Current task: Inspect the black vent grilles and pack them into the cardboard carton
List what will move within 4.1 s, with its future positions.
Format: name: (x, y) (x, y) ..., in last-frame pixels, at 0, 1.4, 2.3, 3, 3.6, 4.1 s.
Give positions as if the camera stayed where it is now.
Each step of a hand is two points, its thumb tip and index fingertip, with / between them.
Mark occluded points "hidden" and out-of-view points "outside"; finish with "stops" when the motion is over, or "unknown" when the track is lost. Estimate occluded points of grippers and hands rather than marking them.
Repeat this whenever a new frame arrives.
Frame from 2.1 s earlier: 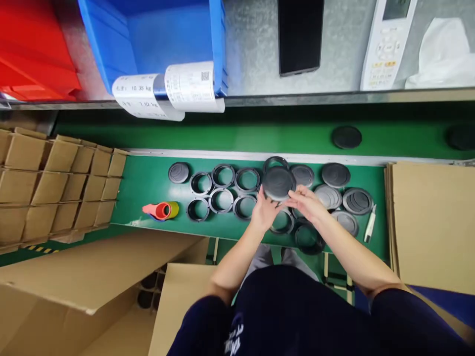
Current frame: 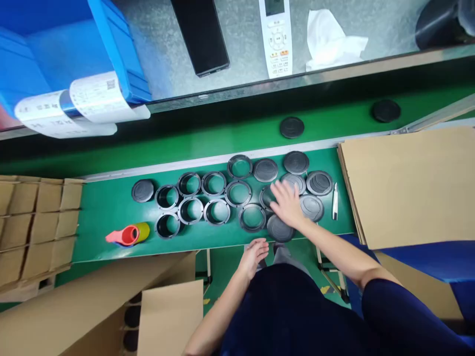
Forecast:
black round vent grille: (292, 127) (279, 233) (250, 223) (244, 223) stops
black round vent grille: (266, 170) (266, 170) (266, 170) (266, 170) (266, 237) (280, 243)
left hand: (264, 240)/(264, 241) (259, 228)/(277, 215) (228, 245)/(237, 243) (229, 235)/(230, 234) (244, 226)/(265, 223) (257, 235)/(278, 226)
right hand: (272, 198)/(272, 183) (309, 221)/(283, 219) (245, 235)/(243, 210) (265, 162)/(275, 160) (274, 235)/(267, 226) (303, 248)/(281, 227)

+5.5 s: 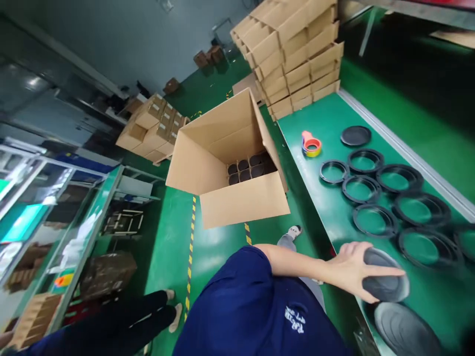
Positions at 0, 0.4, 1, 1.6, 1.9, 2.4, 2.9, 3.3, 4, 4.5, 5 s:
black round vent grille: (407, 331) (407, 331) (407, 331) (407, 331) (407, 331) (407, 331) (437, 346) (323, 245) (256, 181) (260, 185) (259, 184)
black round vent grille: (384, 275) (240, 174) (238, 195) (236, 199) hidden hidden hidden hidden (234, 193) stops
black round vent grille: hidden (292, 197) (248, 191) (249, 193) hidden hidden hidden hidden (246, 188) stops
black round vent grille: outside outside outside outside outside outside outside (410, 299) (270, 177) (275, 183) (273, 181)
left hand: (384, 305)/(403, 272) (244, 181)/(232, 167) (235, 200)/(238, 187) (235, 198)/(237, 191) unknown

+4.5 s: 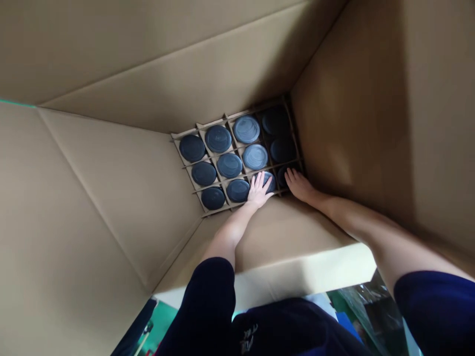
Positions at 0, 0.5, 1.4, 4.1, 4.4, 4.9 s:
black round vent grille: (264, 183) (264, 184) (261, 202) hidden hidden hidden
black round vent grille: (288, 177) (289, 177) (291, 194) hidden hidden hidden
left hand: (272, 194)/(270, 178) (273, 195)/(270, 179) (288, 253)/(279, 231) outside outside unknown
right hand: (290, 187)/(283, 173) (291, 192)/(284, 178) (347, 307)/(344, 288) unknown

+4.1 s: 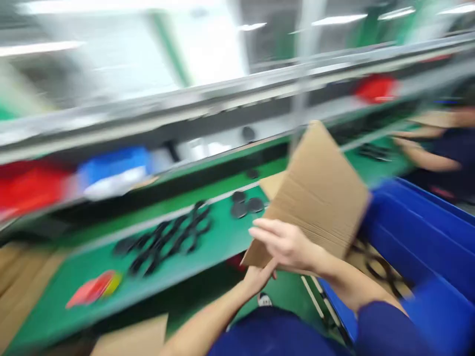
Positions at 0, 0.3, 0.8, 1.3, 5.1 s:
flat cardboard sheet: (312, 203) (173, 252) hidden outside hidden
left hand: (277, 257)/(274, 271) (172, 328)/(186, 337) unknown
right hand: (269, 242)/(254, 240) (207, 277)/(182, 271) unknown

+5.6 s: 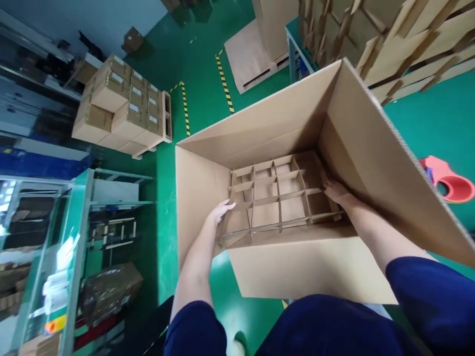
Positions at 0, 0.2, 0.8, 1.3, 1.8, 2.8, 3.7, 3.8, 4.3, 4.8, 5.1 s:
cardboard divider grid: (276, 196) (276, 194) (284, 189) stops
left hand: (238, 204)/(236, 201) (247, 206)/(238, 198) (301, 217)/(300, 210) (432, 332)/(408, 307) outside unknown
right hand: (325, 194)/(321, 196) (319, 195)/(315, 196) (383, 293)/(370, 280) outside outside unknown

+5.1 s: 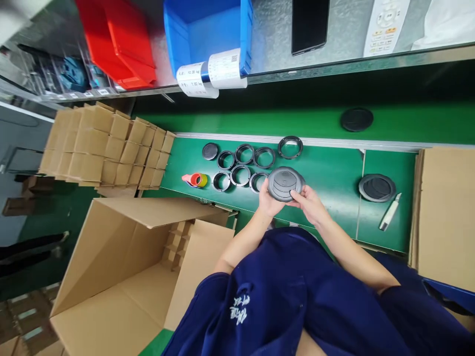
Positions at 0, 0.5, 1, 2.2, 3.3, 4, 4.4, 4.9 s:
black round vent grille: (285, 184) (285, 192) (276, 190) (298, 153) stops
black round vent grille: (376, 187) (376, 187) (376, 187) (376, 187) (376, 187) (376, 187) (376, 187) (352, 188)
black round vent grille: (357, 120) (357, 120) (357, 120) (338, 115) (262, 204) (262, 185) stops
left hand: (270, 178)/(281, 173) (267, 185)/(283, 180) (261, 181)/(277, 177) (259, 202)/(263, 201) (237, 196)/(260, 187) (233, 203)/(245, 200) (246, 205)/(253, 204) (284, 213)/(286, 211)
right hand: (294, 188)/(298, 188) (297, 186)/(284, 185) (271, 211)/(269, 182) (344, 106)/(348, 115) (270, 187)/(261, 191) (255, 196)/(256, 175) (263, 181)/(265, 166) (358, 179)/(362, 180)

